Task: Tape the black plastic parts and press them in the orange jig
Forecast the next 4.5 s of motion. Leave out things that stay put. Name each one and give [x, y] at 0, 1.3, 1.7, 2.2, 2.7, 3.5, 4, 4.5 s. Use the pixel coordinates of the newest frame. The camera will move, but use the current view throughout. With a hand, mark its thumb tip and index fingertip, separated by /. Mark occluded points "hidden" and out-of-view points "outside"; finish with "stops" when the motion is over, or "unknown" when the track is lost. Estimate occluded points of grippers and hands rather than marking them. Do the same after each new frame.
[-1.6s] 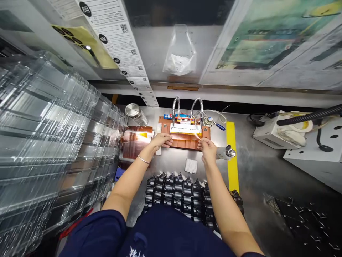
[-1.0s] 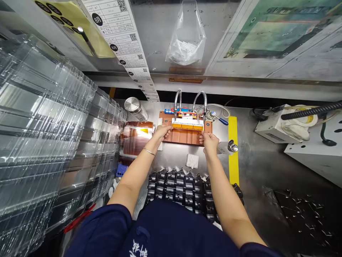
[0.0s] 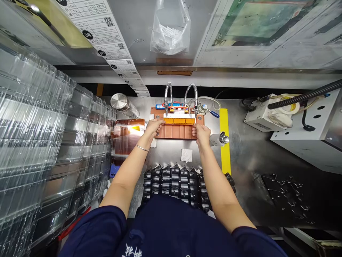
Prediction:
long black plastic part: hidden [185, 141] [180, 129] [181, 125] [181, 128] [165, 195] hidden hidden
left hand: [165, 121]/[161, 123] [167, 147]/[169, 141] [171, 132]/[174, 129] [171, 130]/[173, 125] [171, 130]/[161, 122] [145, 218]/[148, 213] unknown
right hand: [194, 124]/[196, 127] [185, 148]/[180, 141] [189, 134]/[186, 129] [212, 112]/[213, 110] [190, 131]/[195, 121] [170, 234]/[161, 208] [174, 213]/[173, 195] outside

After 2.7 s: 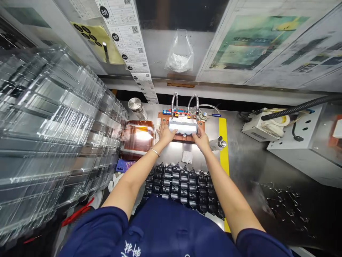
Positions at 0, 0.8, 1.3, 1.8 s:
long black plastic part: [184, 131] [169, 177] outside outside
left hand: [175, 132]/[167, 125] [151, 195]/[154, 190] outside outside
right hand: [192, 133]/[197, 126] [170, 210]/[164, 190] [174, 198]/[174, 186] [36, 224]/[38, 211]

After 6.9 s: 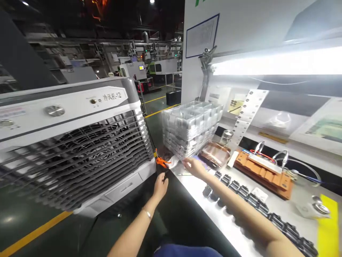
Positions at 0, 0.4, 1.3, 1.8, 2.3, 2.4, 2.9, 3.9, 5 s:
clear plastic tray: [192, 112] [189, 107] [183, 108] [181, 107] [184, 106] [184, 105] [185, 104] [181, 101] [174, 82]
left hand: [167, 179]/[165, 174] [192, 138]/[190, 130] [194, 139]/[194, 134] [185, 131]/[185, 126] [182, 113]/[178, 119] [182, 112]/[178, 118] [179, 100]/[178, 109] [162, 95]/[169, 100] [159, 125]/[163, 133]
right hand: [184, 157]/[182, 157] [184, 123]/[183, 119] [183, 122]/[187, 124] [200, 116]/[194, 115] [203, 119]/[198, 117] [203, 118]/[198, 116] [203, 118]/[198, 116] [204, 109]/[201, 109] [175, 85]/[175, 86]

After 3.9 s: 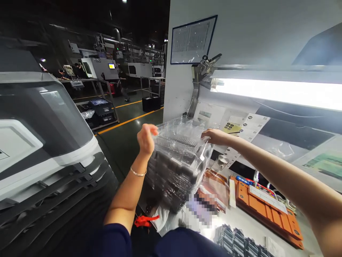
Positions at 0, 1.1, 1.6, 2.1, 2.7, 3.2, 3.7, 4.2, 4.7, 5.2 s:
clear plastic tray: [179, 134] [163, 98] [203, 69] [178, 149] [176, 150] [182, 149] [181, 141] [201, 149] [206, 139] [203, 138]
left hand: [145, 127]/[157, 133] [138, 187]/[146, 196] [146, 186]/[150, 197] [160, 173]/[165, 168] [159, 176]/[160, 186] [163, 182]/[163, 191] [175, 162]/[173, 168] [213, 177]/[200, 167] [214, 166]/[206, 153] [210, 164]/[209, 151]
right hand: [206, 140]/[201, 139] [164, 103]/[164, 105] [186, 92]/[185, 93] unknown

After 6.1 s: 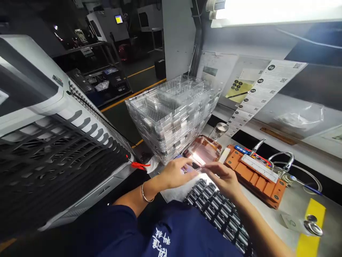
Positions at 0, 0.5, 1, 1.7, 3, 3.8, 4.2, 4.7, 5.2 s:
amber tape strip: hidden hidden hidden [207, 150] [235, 164] [322, 238] [316, 228] [308, 222] [300, 219]
left hand: [196, 173]/[197, 166] [122, 98]/[124, 100] [179, 153]/[178, 152] [197, 147]/[196, 150] [215, 159]/[215, 160] [206, 142]/[204, 142] [210, 149]/[205, 139] [212, 151]/[201, 138] [197, 144]/[195, 139]
right hand: [203, 171]/[202, 169] [193, 163]/[192, 163] [197, 165]/[199, 155] [206, 165]/[203, 165] [244, 168]/[243, 170] [336, 251]/outside [325, 238]/[321, 242] [314, 230]/[306, 230] [307, 226]/[299, 226]

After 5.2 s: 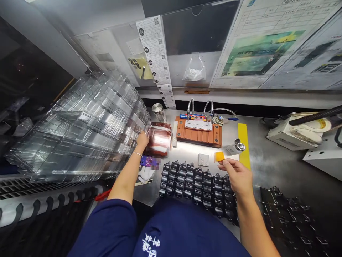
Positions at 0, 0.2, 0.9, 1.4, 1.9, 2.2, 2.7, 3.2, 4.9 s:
amber tape strip: [220, 156] [219, 157] [231, 157] [219, 157] [203, 134] [201, 128] [201, 128] [201, 128] [199, 126]
left hand: [145, 138]/[142, 134] [150, 138]/[144, 130] [224, 127]/[228, 127] [234, 126]/[237, 127] [194, 133]/[191, 134] [189, 128]/[187, 130] [188, 120]/[190, 128] [195, 133]/[192, 133] [189, 125]/[184, 126]
right hand: [223, 161]/[222, 162] [221, 160]/[220, 161] [231, 162]/[226, 162] [224, 154]/[218, 155] [219, 133]/[219, 135] [214, 132]/[214, 133] [209, 133]/[209, 132] [214, 130]/[213, 129] [211, 130]/[213, 132]

